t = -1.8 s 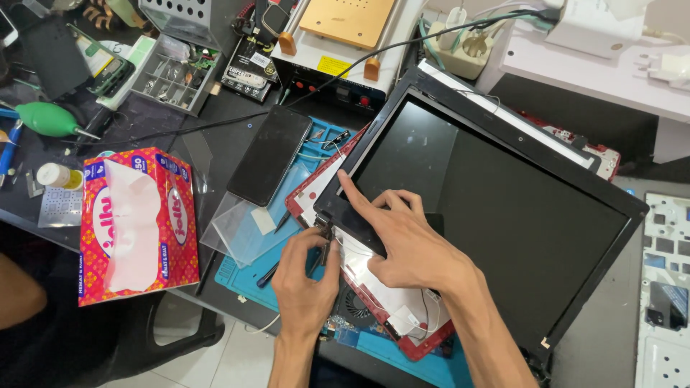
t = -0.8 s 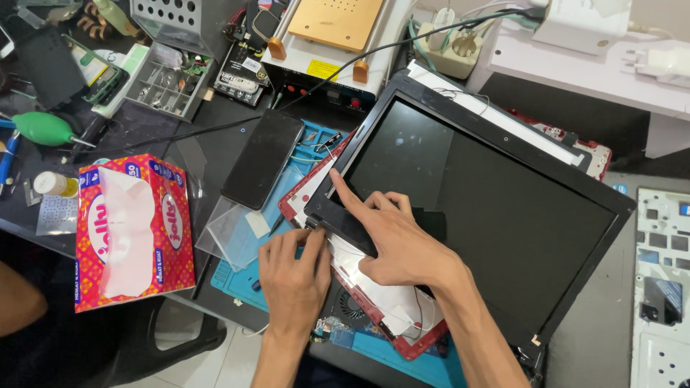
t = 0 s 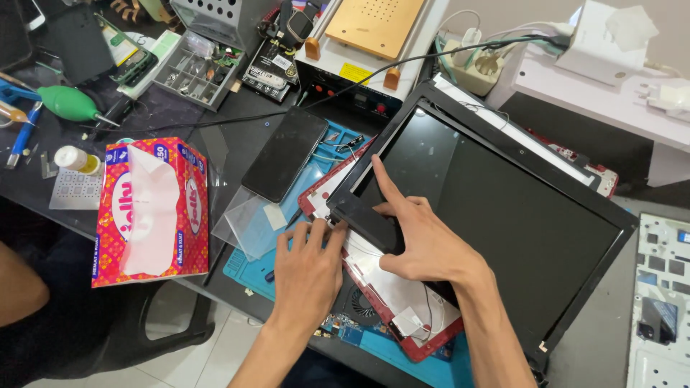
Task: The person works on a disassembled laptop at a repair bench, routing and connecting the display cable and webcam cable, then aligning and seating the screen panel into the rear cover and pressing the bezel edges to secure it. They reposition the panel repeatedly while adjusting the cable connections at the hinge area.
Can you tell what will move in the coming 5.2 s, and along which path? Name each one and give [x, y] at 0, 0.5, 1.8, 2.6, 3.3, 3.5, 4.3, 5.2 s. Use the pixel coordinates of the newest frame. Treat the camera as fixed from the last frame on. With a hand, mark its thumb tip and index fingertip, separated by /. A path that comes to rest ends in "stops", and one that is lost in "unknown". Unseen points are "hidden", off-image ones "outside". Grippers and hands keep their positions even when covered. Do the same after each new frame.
left hand: [334, 254]/[342, 219] [333, 254]/[346, 220] [337, 258]/[344, 228] [336, 260]/[342, 223] [337, 261]/[344, 227] [338, 266]/[341, 236] [337, 268]/[341, 243] [343, 272]/[345, 234]
right hand: [392, 262]/[378, 160] [390, 263]/[375, 165] [392, 263]/[372, 169] [391, 263]/[366, 173] [392, 261]/[372, 167] [391, 263]/[370, 169] [388, 266]/[367, 174] [387, 265]/[365, 176]

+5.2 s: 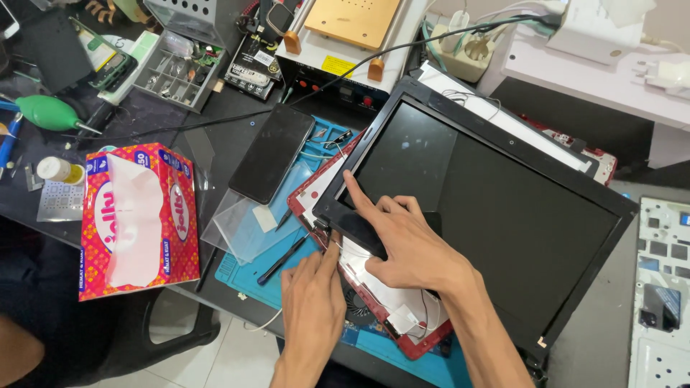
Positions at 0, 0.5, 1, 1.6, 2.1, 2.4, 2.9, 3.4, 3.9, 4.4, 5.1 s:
left hand: [335, 273]/[334, 234] [320, 232]/[293, 204] [334, 232]/[322, 213] [336, 233]/[323, 219] [335, 238]/[319, 221] [335, 236]/[314, 216] [322, 228]/[313, 212] [315, 217]/[312, 234] [327, 244]/[317, 242] [325, 241]/[316, 239] [324, 249]/[318, 248]
right hand: [377, 265]/[350, 173] [378, 268]/[352, 174] [382, 268]/[353, 174] [365, 256]/[345, 215] [360, 251]/[346, 215] [361, 248]/[346, 215] [360, 242]/[349, 214] [362, 243]/[346, 215] [358, 246]/[349, 213] [355, 250]/[360, 233] [359, 253]/[363, 243]

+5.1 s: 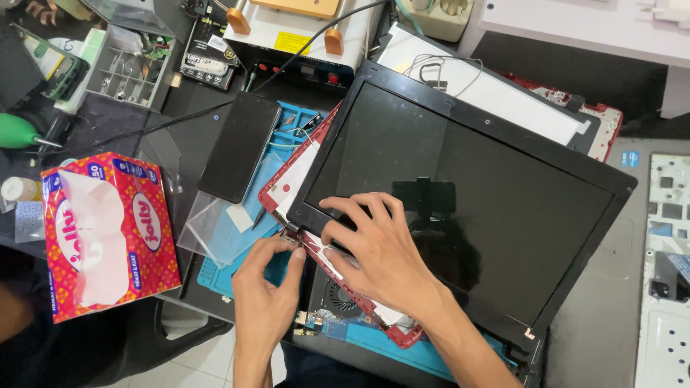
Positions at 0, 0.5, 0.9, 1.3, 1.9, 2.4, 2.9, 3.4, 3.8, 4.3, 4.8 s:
laptop screen panel with black bezel: [461, 197] [460, 200] [459, 200] [457, 201] [441, 207] [426, 213] [424, 215] [424, 212] [426, 210] [431, 207] [450, 197]
bundle of thin black and white display cables: [301, 242] [301, 248] [299, 248] [298, 249] [295, 255] [293, 252] [287, 248] [292, 249] [292, 246] [296, 243] [300, 256]
left hand: [298, 251]/[292, 250] [301, 257]/[297, 250] [298, 256]/[294, 252] [292, 261]/[289, 259] [297, 268]/[285, 264] [292, 260]/[288, 256] [287, 254]/[280, 255] [297, 251]/[280, 262] [295, 247]/[285, 263] [300, 245]/[301, 255] [280, 256]/[289, 269]
right hand: [330, 255]/[333, 245] [329, 273]/[337, 262] [331, 254]/[332, 218] [334, 254]/[337, 222] [326, 257]/[329, 214] [321, 259]/[337, 231] [321, 257]/[338, 227] [318, 258]/[334, 230] [319, 256]/[336, 226] [321, 254]/[338, 226] [330, 251]/[347, 219]

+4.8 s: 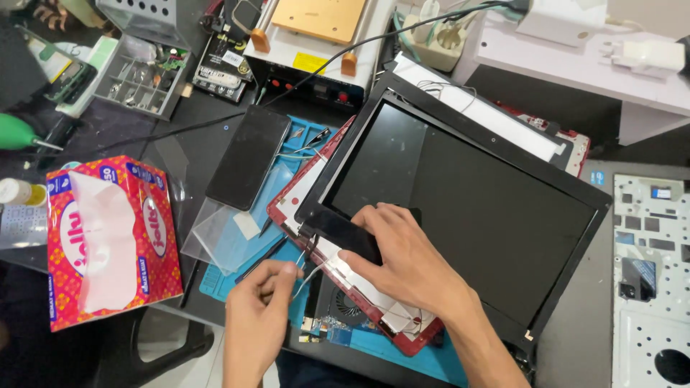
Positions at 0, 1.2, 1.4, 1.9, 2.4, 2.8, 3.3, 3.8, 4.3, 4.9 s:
laptop screen panel with black bezel: [458, 208] [598, 208] [595, 206] [597, 204] [605, 209] [605, 209] [613, 212] [614, 210] [614, 208] [606, 208]
bundle of thin black and white display cables: [309, 264] [440, 246] [439, 252] [432, 258] [455, 251] [458, 249] [454, 253] [450, 257] [456, 249] [453, 255]
left hand: [291, 264]/[298, 277] [428, 235]/[422, 229] [432, 249]/[424, 239] [425, 247]/[422, 244] [437, 243]/[433, 225] [445, 238]/[447, 225] [439, 247]/[441, 235] [451, 261]/[447, 247] [451, 253]/[451, 236] [445, 247]/[440, 238]
right hand: [345, 258]/[359, 228] [481, 243]/[482, 200] [482, 245]/[482, 199] [485, 247]/[490, 202] [474, 239]/[479, 209] [469, 233]/[481, 210] [473, 233]/[487, 201] [475, 231]/[490, 200] [476, 231]/[491, 199] [470, 234]/[487, 200]

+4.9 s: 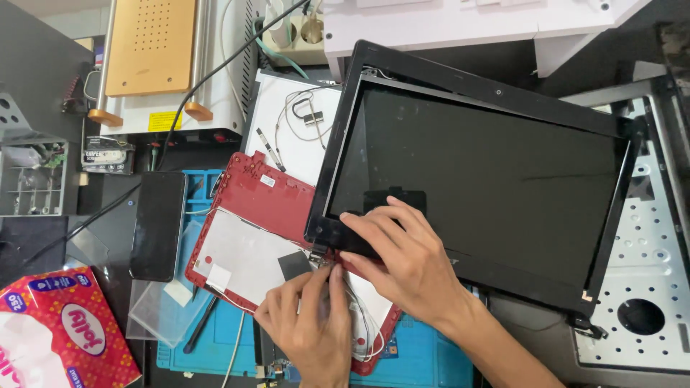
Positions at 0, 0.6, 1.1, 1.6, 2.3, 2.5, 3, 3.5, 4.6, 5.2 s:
laptop screen panel with black bezel: [477, 181] [475, 180] [473, 182] [472, 179] [477, 187] [478, 188] [477, 197] [478, 197] [470, 191] [475, 190]
bundle of thin black and white display cables: [347, 279] [341, 280] [339, 275] [336, 273] stops
left hand: [338, 272]/[326, 267] [335, 268]/[326, 270] [334, 259]/[320, 265] [330, 263]/[316, 265] [321, 259]/[314, 257] [324, 254]/[314, 253] [313, 254]/[309, 254] [317, 253]/[314, 258] [319, 262]/[314, 260] [326, 268]/[319, 266]
right hand: [346, 258]/[346, 218] [343, 257]/[344, 216] [339, 249]/[350, 217] [336, 243]/[350, 218] [334, 240]/[349, 213] [334, 238]/[348, 212] [328, 237]/[336, 202] [329, 233]/[340, 204] [350, 248]/[348, 210] [372, 256]/[356, 211]

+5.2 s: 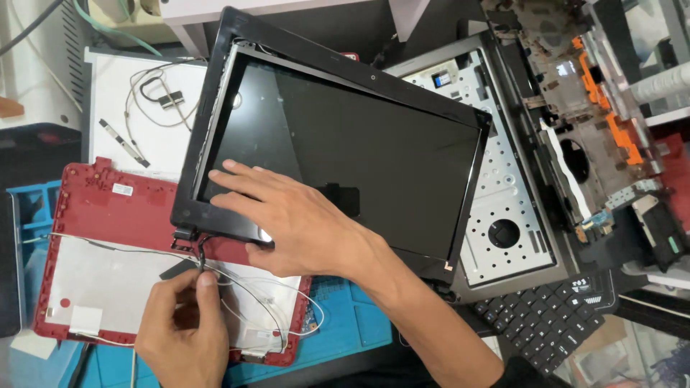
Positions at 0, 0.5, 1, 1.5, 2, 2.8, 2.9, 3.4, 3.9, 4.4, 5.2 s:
laptop screen panel with black bezel: [343, 160] [341, 166] [342, 173] [335, 176] [333, 176] [326, 177] [326, 177] [322, 161] stops
bundle of thin black and white display cables: [216, 276] [212, 281] [208, 282] [214, 295] [206, 295] [193, 304] [191, 292] [192, 290] [184, 280] [189, 275] [185, 288]
left hand: [207, 274]/[198, 273] [197, 277]/[195, 272] [178, 287]/[191, 275] [220, 313]/[213, 312] [177, 365]/[182, 366] [176, 323]/[154, 310] [188, 301]/[168, 288] [192, 295]/[179, 298] [180, 273]/[162, 282] [192, 275]/[179, 285] [179, 289]/[171, 294]
right hand: [252, 248]/[222, 202] [270, 238]/[223, 220] [265, 261]/[232, 218] [260, 265]/[227, 217] [266, 262]/[227, 218] [265, 250]/[220, 199] [262, 249]/[222, 194] [264, 229]/[236, 206] [249, 258]/[218, 246] [257, 264]/[219, 246] [248, 258]/[218, 248]

